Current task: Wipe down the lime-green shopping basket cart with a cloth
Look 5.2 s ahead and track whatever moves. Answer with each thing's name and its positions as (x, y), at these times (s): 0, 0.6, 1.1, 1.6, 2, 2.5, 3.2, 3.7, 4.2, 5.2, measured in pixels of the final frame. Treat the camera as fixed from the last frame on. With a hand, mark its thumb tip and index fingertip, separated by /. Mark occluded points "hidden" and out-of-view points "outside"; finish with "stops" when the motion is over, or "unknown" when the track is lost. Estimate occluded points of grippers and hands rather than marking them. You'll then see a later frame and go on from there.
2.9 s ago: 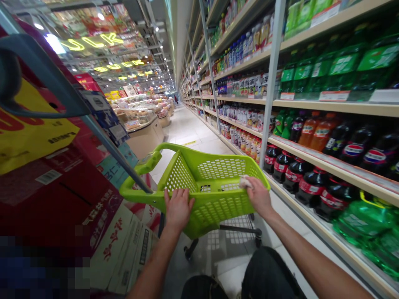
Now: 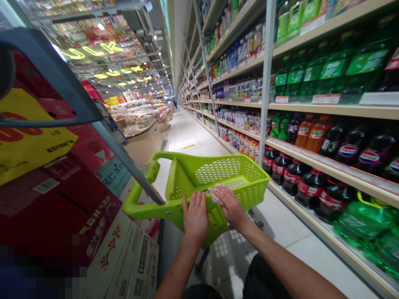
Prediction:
white cleaning cloth: (216, 195) (219, 190) (257, 177) (265, 177) (228, 185) (151, 218) (103, 158) (134, 191) (159, 215) (161, 244)
left hand: (204, 207)/(206, 193) (205, 207)/(206, 193) (202, 207)/(204, 193) (202, 207)/(204, 192) (190, 210)/(193, 193) (154, 216)/(153, 199) (140, 225)/(146, 203) (137, 224)/(142, 201) (134, 229)/(145, 206) (142, 242)/(137, 222)
right hand: (226, 202)/(214, 190) (224, 190)/(220, 184) (256, 184)/(248, 177) (266, 180)/(258, 174) (238, 194)/(227, 181) (162, 217)/(140, 214) (114, 174)/(94, 174) (147, 207)/(132, 211) (162, 235)/(150, 239) (161, 244)/(155, 225)

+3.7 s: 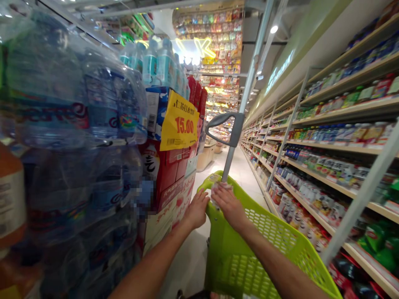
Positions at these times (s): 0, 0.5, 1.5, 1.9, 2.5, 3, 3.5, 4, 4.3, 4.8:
white cleaning cloth: (219, 190) (220, 218) (226, 239) (235, 250) (252, 225) (248, 224) (240, 242) (246, 260) (227, 277) (220, 220)
left hand: (202, 211)/(211, 199) (199, 213)/(212, 204) (214, 226)/(216, 211) (235, 254)/(233, 250) (228, 236)/(230, 233) (234, 228)/(242, 220) (226, 227)/(236, 219) (250, 262)/(245, 261) (230, 262)/(230, 262) (217, 221)/(217, 215)
right hand: (221, 206)/(212, 201) (216, 235)/(207, 229) (232, 239)/(229, 223) (236, 254)/(231, 236) (254, 234)/(245, 219) (249, 236)/(242, 226) (242, 253)/(234, 243) (254, 258)/(250, 241) (223, 289)/(225, 257) (219, 237)/(214, 228)

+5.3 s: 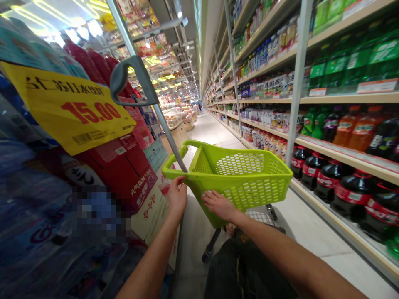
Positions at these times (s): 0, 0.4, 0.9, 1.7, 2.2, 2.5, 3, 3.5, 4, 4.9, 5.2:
white cleaning cloth: (206, 197) (226, 191) (238, 191) (259, 192) (266, 174) (275, 186) (284, 173) (277, 175) (245, 193) (197, 186) (191, 195)
left hand: (183, 184)/(184, 178) (208, 182)/(211, 169) (220, 184)/(221, 171) (240, 188)/(241, 173) (252, 188)/(254, 173) (256, 189)/(257, 174) (261, 188)/(261, 174) (240, 187)/(240, 174) (219, 188)/(219, 173) (182, 188)/(182, 172) (174, 183)/(175, 167)
right hand: (206, 203)/(201, 200) (225, 198)/(220, 195) (240, 198)/(232, 194) (263, 198)/(253, 192) (272, 190)/(263, 182) (279, 194)/(269, 186) (295, 187)/(286, 178) (284, 186)/(277, 176) (251, 196)/(240, 190) (211, 192)/(201, 188) (198, 195)/(189, 194)

